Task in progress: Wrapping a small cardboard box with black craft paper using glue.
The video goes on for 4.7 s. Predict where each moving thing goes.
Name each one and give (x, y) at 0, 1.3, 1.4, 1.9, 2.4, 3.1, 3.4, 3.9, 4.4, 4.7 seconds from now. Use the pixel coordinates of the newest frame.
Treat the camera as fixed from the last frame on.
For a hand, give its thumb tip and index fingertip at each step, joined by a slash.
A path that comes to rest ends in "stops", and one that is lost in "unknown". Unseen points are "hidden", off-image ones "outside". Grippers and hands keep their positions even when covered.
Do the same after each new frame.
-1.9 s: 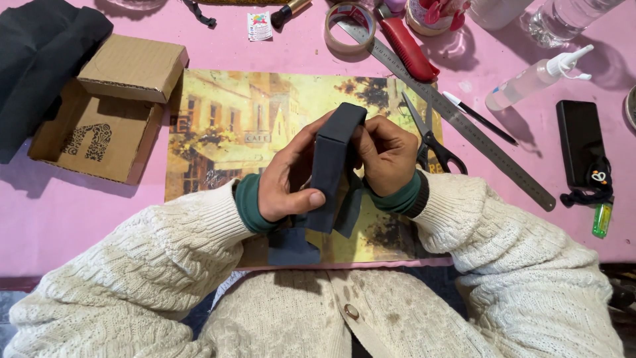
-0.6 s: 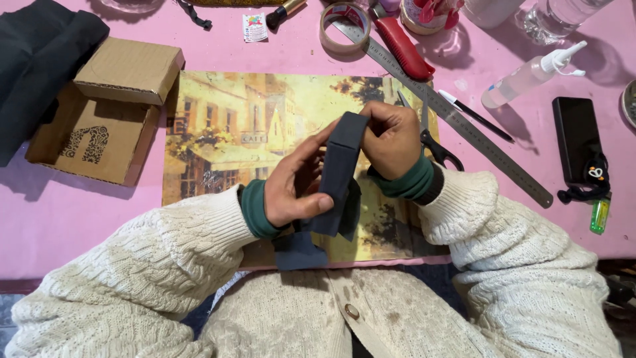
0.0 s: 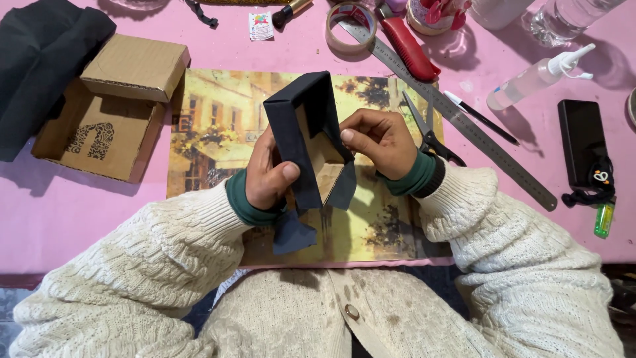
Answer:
small cardboard box wrapped in black paper: (310, 137) (320, 143) (323, 145) (327, 148) (329, 154) (341, 170) (340, 170) (345, 173) (304, 137) (319, 154)
left hand: (296, 169)/(301, 104) (322, 185)/(311, 94) (325, 188)/(313, 96) (329, 197)/(317, 104) (328, 194)/(322, 110) (335, 207)/(334, 128) (335, 207)/(336, 128) (341, 208)/(342, 128) (309, 196)/(291, 94) (329, 214)/(308, 102)
right hand: (344, 133)/(337, 132) (337, 155)/(340, 141) (332, 157)/(338, 139) (339, 144)/(338, 137) (342, 139)/(349, 146) (338, 132)/(353, 140) (348, 125)/(356, 137) (349, 122)/(353, 132) (340, 141)/(336, 137) (341, 140)/(335, 136)

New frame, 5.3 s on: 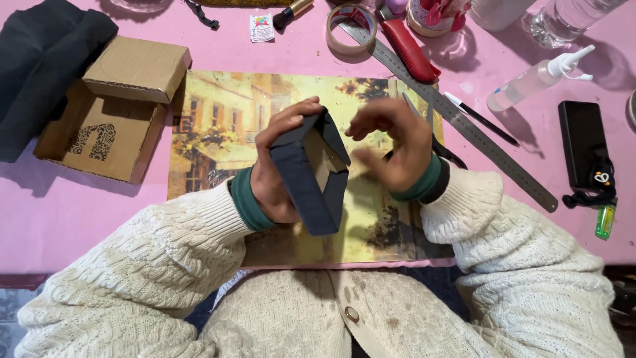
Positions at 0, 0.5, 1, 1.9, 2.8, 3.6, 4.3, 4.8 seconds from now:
small cardboard box wrapped in black paper: (311, 171) (318, 175) (319, 177) (316, 189) (323, 196) (325, 194) (326, 192) (318, 184)
left hand: (329, 219)/(303, 119) (339, 214)/(308, 124) (335, 216)/(310, 125) (332, 228)/(312, 140) (331, 237)/(325, 147) (333, 238)/(327, 145) (334, 239)/(326, 141) (330, 228)/(316, 132)
right hand: (355, 137)/(354, 108) (339, 163)/(341, 153) (339, 160)/(336, 159) (342, 157)/(338, 161) (340, 146)/(340, 148) (336, 148)/(338, 150) (329, 156)/(321, 148) (326, 163)/(332, 168)

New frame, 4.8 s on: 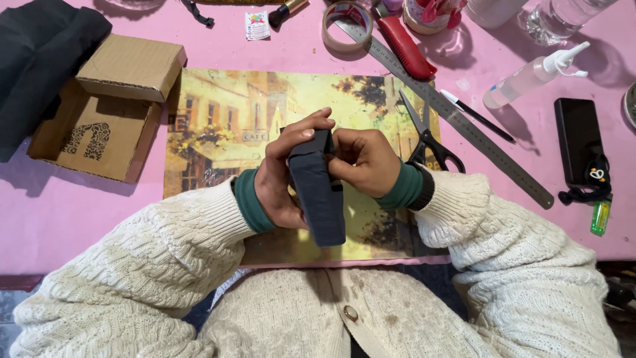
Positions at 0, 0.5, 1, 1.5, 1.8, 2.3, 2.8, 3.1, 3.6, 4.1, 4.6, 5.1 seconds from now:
small cardboard box wrapped in black paper: (316, 185) (310, 183) (312, 185) (314, 188) (315, 195) (296, 173) (285, 131) (289, 129) (295, 132) (313, 141) stops
left hand: (329, 229)/(313, 133) (330, 218)/(302, 132) (333, 212)/(302, 137) (330, 219)/(309, 140) (330, 227)/(313, 149) (296, 174)/(283, 125) (298, 191)/(294, 129) (293, 169)/(311, 106) (287, 159)/(309, 116) (271, 142)/(302, 135) (268, 134)/(293, 137) (267, 129)/(295, 131)
right hand: (325, 163)/(331, 169) (319, 171)/(330, 181) (324, 170)/(332, 171) (329, 154)/(331, 161) (325, 163)/(337, 171) (364, 171)/(323, 111) (371, 207)/(322, 143) (373, 223)/(316, 167) (377, 215)/(322, 165) (391, 200)/(338, 149) (386, 204)/(333, 163) (380, 189)/(335, 150)

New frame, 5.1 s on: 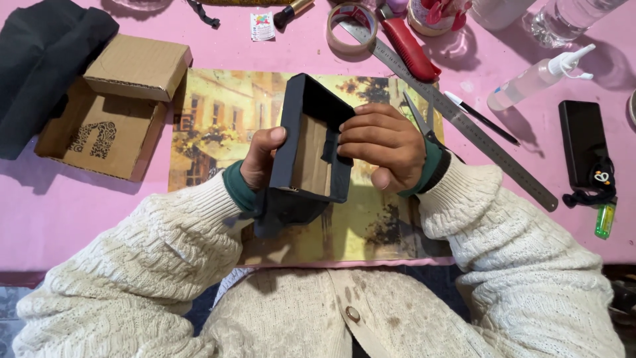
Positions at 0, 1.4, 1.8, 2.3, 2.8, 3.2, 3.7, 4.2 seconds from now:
small cardboard box wrapped in black paper: (312, 140) (321, 154) (308, 149) (305, 147) (317, 161) (324, 168) (329, 173) (332, 178)
left hand: (269, 128)/(296, 131) (298, 156)/(321, 153) (262, 138)/(273, 133) (275, 121)/(326, 128) (264, 171)/(296, 156) (307, 221)/(337, 120) (313, 221)/(336, 121) (323, 216)/(329, 123)
right hand: (381, 189)/(336, 150) (342, 196)/(329, 123) (381, 175)/(351, 116) (379, 189)/(349, 128) (412, 109)/(400, 108) (389, 198)/(351, 131) (420, 161)/(350, 108) (440, 169)/(390, 111)

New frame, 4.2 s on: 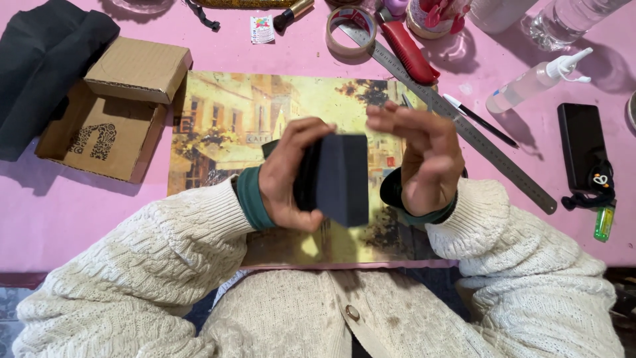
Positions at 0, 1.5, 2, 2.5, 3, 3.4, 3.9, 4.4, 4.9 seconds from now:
small cardboard box wrapped in black paper: (335, 179) (337, 121) (336, 138) (295, 118) (306, 123) (315, 114) (308, 159) (309, 159) (318, 167)
left hand: (326, 216)/(332, 124) (335, 159)/(283, 78) (339, 183)/(309, 90) (268, 118)/(301, 107) (270, 107)/(319, 121) (263, 124)/(303, 86) (289, 106)/(323, 110) (300, 111)/(333, 123) (320, 150)/(333, 106)
right hand: (444, 170)/(393, 112) (381, 133)/(356, 112) (381, 140)/(347, 132) (331, 203)/(320, 148) (334, 170)/(329, 146) (341, 171)/(340, 152) (356, 180)/(332, 133) (360, 176)/(340, 126) (346, 136)/(343, 133)

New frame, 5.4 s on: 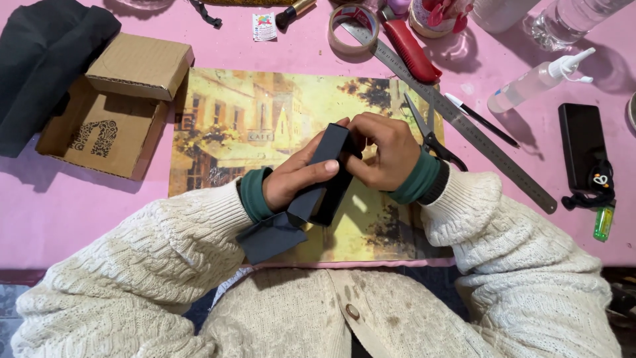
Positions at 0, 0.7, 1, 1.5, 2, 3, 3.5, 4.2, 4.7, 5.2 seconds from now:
small cardboard box wrapped in black paper: (323, 175) (317, 163) (299, 135) (303, 102) (297, 94) (326, 127) (345, 185) (315, 190) (309, 188) (301, 167)
left hand: (334, 163)/(347, 117) (316, 132)/(333, 109) (273, 111)/(300, 112) (315, 140)/(317, 110) (310, 133)/(304, 105) (247, 113)/(313, 92) (339, 183)/(340, 134) (317, 145)/(313, 136) (313, 171)/(325, 151) (305, 149)/(318, 131)
right hand: (343, 148)/(351, 148) (337, 163)/(336, 133) (329, 198)/(322, 141) (349, 141)/(352, 108) (346, 143)/(350, 110) (367, 146)/(366, 113) (352, 141)/(351, 129) (354, 132)/(355, 112) (361, 132)/(361, 110) (412, 147)/(412, 111)

